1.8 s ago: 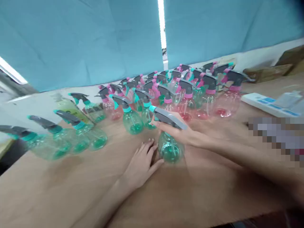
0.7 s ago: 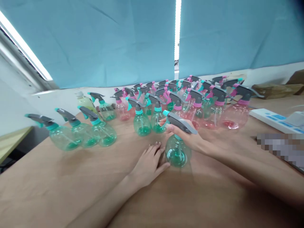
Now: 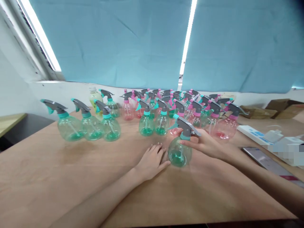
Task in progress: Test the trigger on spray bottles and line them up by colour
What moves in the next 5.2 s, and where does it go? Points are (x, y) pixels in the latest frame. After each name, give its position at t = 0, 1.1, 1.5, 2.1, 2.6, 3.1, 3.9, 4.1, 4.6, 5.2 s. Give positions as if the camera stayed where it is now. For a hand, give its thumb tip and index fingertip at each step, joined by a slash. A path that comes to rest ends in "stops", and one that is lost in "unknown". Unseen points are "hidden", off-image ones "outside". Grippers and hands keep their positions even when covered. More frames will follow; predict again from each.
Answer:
green spray bottle with grey trigger head: (181, 149) (129, 129) (129, 125) stops
green spray bottle with grey trigger head: (146, 124) (146, 124) (146, 124) (146, 125) (159, 151) (188, 156) (183, 151) (187, 145) stops
left hand: (171, 162)/(167, 151) (123, 162)/(124, 153) (127, 156)/(128, 149) (131, 154)/(132, 150) (167, 163)/(158, 141) (196, 166)/(188, 142) (180, 164)/(176, 145) (175, 161)/(172, 145) stops
right hand: (180, 142)/(178, 136) (121, 120)/(125, 114) (140, 125)/(141, 124) (140, 120)/(148, 116) (159, 150)/(163, 138) (191, 139)/(183, 129) (180, 128)/(176, 127) (181, 125)/(178, 125) (182, 123)/(187, 129) (182, 125)/(179, 127)

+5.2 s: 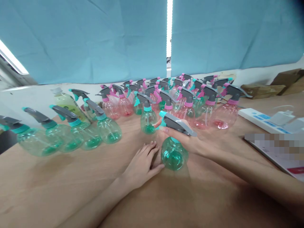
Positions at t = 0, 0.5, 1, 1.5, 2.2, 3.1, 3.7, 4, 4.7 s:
right hand: (161, 129)/(160, 130) (162, 130)/(158, 128) (162, 130)/(159, 128) (162, 129)/(160, 129) (162, 128)/(171, 133) (163, 130)/(160, 130) (163, 130)/(160, 129) (163, 131)/(160, 129) (163, 129)/(167, 134)

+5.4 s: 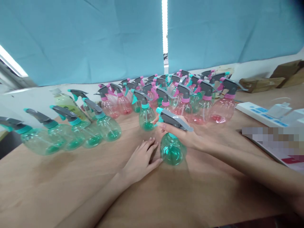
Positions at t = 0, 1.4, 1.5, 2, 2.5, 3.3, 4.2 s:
right hand: (159, 125)/(160, 127) (159, 126)/(157, 126) (159, 126)/(158, 126) (157, 125)/(167, 130) (159, 125)/(164, 131) (159, 127)/(159, 128) (158, 127)/(163, 130)

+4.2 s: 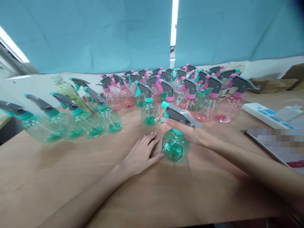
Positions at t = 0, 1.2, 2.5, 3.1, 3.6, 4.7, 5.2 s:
green spray bottle with grey trigger head: (176, 143) (175, 143) (129, 117) stops
green spray bottle with grey trigger head: (150, 111) (150, 111) (150, 111) (147, 113) (148, 118) (190, 150) (195, 149)
left hand: (163, 155)/(160, 139) (162, 154)/(160, 139) (108, 172)/(112, 157) (109, 170)/(111, 156) (108, 169)/(111, 155) (197, 171)/(186, 142) (176, 165)/(171, 138)
right hand: (162, 121)/(166, 124) (167, 138)/(173, 128) (123, 116)/(128, 105) (146, 111)/(154, 101) (143, 116)/(152, 107) (189, 137)/(182, 120) (182, 126)/(177, 120)

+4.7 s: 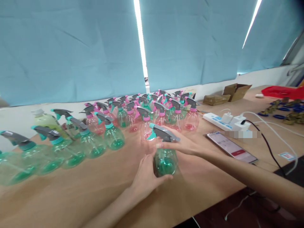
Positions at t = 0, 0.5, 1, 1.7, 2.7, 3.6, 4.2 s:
green spray bottle with grey trigger head: (165, 160) (163, 156) (157, 152) stops
left hand: (173, 177)/(163, 154) (158, 177)/(152, 153) (155, 176)/(150, 154) (155, 173)/(151, 156) stops
right hand: (157, 147)/(153, 136) (151, 140)/(148, 136) (147, 135)/(146, 133) (147, 135)/(145, 133) (147, 138)/(144, 135) (147, 139)/(148, 141) (147, 139)/(146, 138)

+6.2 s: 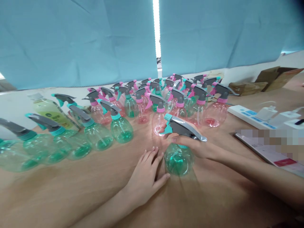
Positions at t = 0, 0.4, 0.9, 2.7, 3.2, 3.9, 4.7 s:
right hand: (169, 140)/(165, 135) (171, 139)/(169, 141) (172, 138)/(167, 136) unknown

